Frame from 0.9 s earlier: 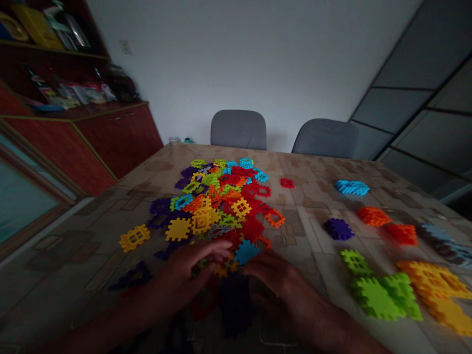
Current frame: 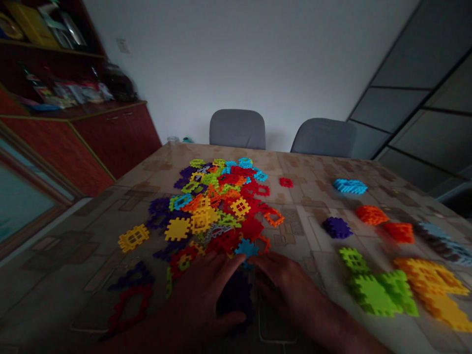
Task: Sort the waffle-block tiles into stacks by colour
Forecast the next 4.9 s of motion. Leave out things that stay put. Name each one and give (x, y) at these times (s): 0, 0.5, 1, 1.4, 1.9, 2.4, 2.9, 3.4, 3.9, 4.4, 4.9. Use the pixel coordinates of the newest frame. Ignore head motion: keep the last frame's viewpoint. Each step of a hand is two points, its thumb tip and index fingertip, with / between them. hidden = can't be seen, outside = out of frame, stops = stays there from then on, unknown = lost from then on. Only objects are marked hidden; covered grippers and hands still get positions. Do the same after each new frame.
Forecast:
stack of purple square tiles: (236, 300) (236, 310) (239, 305) stops
purple lattice square tile: hidden hidden hidden hidden hidden hidden (150, 218) (146, 230) (142, 232) (138, 235) (138, 235)
purple lattice square tile: hidden hidden hidden hidden hidden hidden hidden hidden (153, 214) (164, 202) (198, 187)
left hand: (234, 313)/(244, 259) outside/(244, 275) (191, 305)/(222, 271) (174, 222)/(180, 203) (154, 210)/(161, 196) (152, 222)/(164, 198) (148, 230)/(153, 200) (153, 238)/(165, 210) (157, 222)/(162, 193) (170, 212)/(175, 183) (202, 195)/(208, 186)
right hand: (260, 282)/(240, 269) (256, 296)/(237, 271) (238, 340)/(227, 285) (238, 316)/(234, 289) (247, 295)/(234, 280) (254, 292)/(233, 277) (253, 285)/(241, 273) (257, 279)/(249, 283) stops

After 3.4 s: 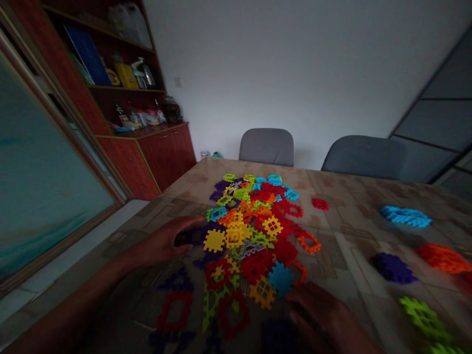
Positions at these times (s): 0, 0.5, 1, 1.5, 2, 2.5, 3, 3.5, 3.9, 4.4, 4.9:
purple lattice square tile: hidden (197, 224) (206, 213) (232, 201) (227, 202) (241, 240) (242, 239) (242, 237) (243, 253) (247, 265) (279, 322)
left hand: (194, 246)/(204, 220) (200, 231)/(205, 205) (211, 223)/(216, 197) (235, 209)/(241, 200) (236, 211)/(240, 198) (239, 230)/(248, 202) (240, 258)/(257, 225) (242, 255)/(258, 222) (240, 267)/(254, 233) (245, 277)/(254, 239) (265, 347)/(295, 284)
right hand: (295, 311)/(286, 314) (295, 312)/(284, 314) (295, 309)/(286, 316) (296, 309)/(284, 315) (294, 311)/(282, 316) (296, 311)/(285, 323) (295, 308)/(289, 323) (300, 301)/(290, 308) (306, 295)/(293, 298) (301, 299)/(292, 304) (311, 287)/(293, 277)

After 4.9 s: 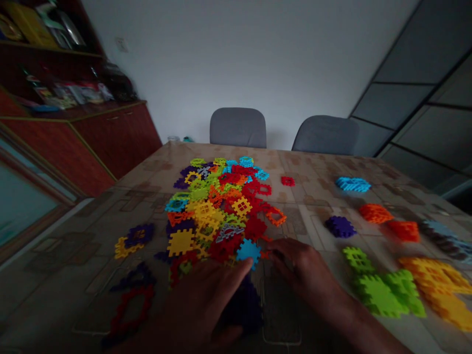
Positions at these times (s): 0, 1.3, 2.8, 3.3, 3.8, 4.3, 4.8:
purple lattice square tile: (139, 234) (139, 234) (139, 234) (139, 234) (139, 234) (138, 234) (223, 303)
purple lattice square tile: (240, 294) (198, 266) hidden hidden hidden hidden hidden
purple square frame tile: hidden (252, 287) (280, 305) (282, 300) stops
left hand: (231, 317)/(253, 258) (193, 274)/(202, 237) (193, 250)/(199, 230) unknown
right hand: (274, 256)/(258, 250) (260, 317)/(245, 270) (289, 347)/(273, 286) (294, 323)/(272, 284) (289, 322)/(268, 291) (288, 301)/(265, 272) (287, 288)/(270, 271)

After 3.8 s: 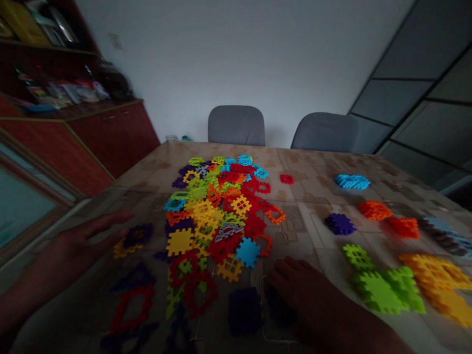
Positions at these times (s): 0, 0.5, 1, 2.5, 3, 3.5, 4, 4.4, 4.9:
purple lattice square tile: (139, 234) (131, 234) (221, 303) hidden hidden hidden hidden hidden hidden
solid yellow square tile: (180, 241) (180, 241) (180, 241) (180, 241) (180, 241) (180, 241) (180, 241) (167, 249) (136, 242)
solid purple square tile: hidden hidden hidden (179, 225) (177, 228) (166, 228) (145, 229) stops
right hand: (289, 320)/(267, 289) (287, 299)/(264, 270) (287, 286)/(270, 269) (246, 328)/(237, 282) (256, 296)/(240, 280) (261, 290)/(248, 282) (261, 291)/(249, 286) (261, 292)/(248, 287) (258, 299)/(243, 287)

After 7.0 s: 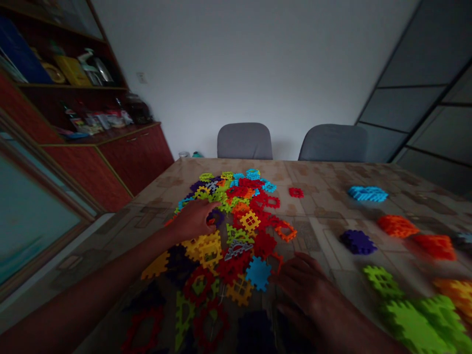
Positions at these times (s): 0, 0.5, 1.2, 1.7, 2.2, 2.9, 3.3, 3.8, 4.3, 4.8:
stack of purple square tiles: (255, 331) (255, 331) (255, 331) (255, 331) (255, 331) (255, 331) (255, 331) (255, 331) (256, 339) (248, 342)
purple square frame tile: (215, 217) (204, 221) (293, 306) (294, 321) hidden hidden hidden hidden hidden hidden
purple lattice square tile: hidden hidden (209, 217) (209, 217) (209, 217) (205, 218) (205, 210) (265, 325) hidden hidden
left hand: (221, 221)/(220, 210) (207, 224)/(206, 201) (252, 271)/(258, 235) (214, 240)/(221, 224) (206, 248)/(213, 229) (206, 223)/(209, 215) (204, 217)/(212, 201) outside/(275, 297) outside/(255, 293) outside/(256, 300)
right hand: (284, 303)/(271, 298) (288, 286)/(273, 279) (295, 290)/(284, 299) (304, 297)/(294, 289) outside/(285, 300) (300, 350)/(280, 292) (303, 327)/(282, 289) (304, 329)/(292, 300) outside/(268, 297) outside/(244, 303)

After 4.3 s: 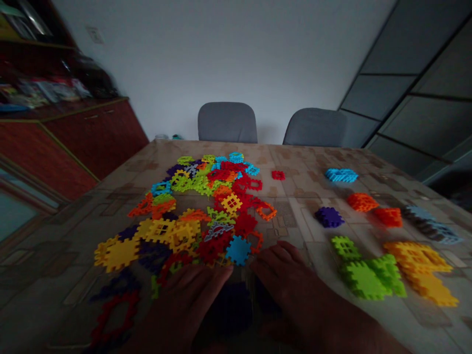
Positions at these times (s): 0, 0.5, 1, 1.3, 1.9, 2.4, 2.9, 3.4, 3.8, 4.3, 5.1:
stack of purple square tiles: (234, 308) (227, 310) (232, 307) (233, 306) (237, 309) (236, 307) (236, 306) (245, 265) (290, 196) (310, 194) hidden
purple square frame tile: (266, 293) hidden hidden hidden (267, 292) (268, 292) (272, 292) (295, 256) (329, 189) (323, 197) hidden
left hand: (225, 347)/(232, 269) (212, 325)/(235, 274) (206, 321)/(232, 279) (197, 317)/(229, 276) (221, 325)/(246, 271) (216, 318)/(247, 271) (209, 318)/(246, 269) (228, 271)/(254, 229) (292, 202)/(294, 184) (312, 197)/(310, 188) unknown
right hand: (261, 336)/(247, 271) (242, 341)/(222, 278) (241, 339)/(225, 287) (255, 335)/(234, 276) (274, 321)/(263, 274) (275, 318)/(266, 282) (283, 323)/(273, 284) (305, 273)/(290, 250) (332, 199)/(324, 189) (319, 198)/(316, 193) unknown

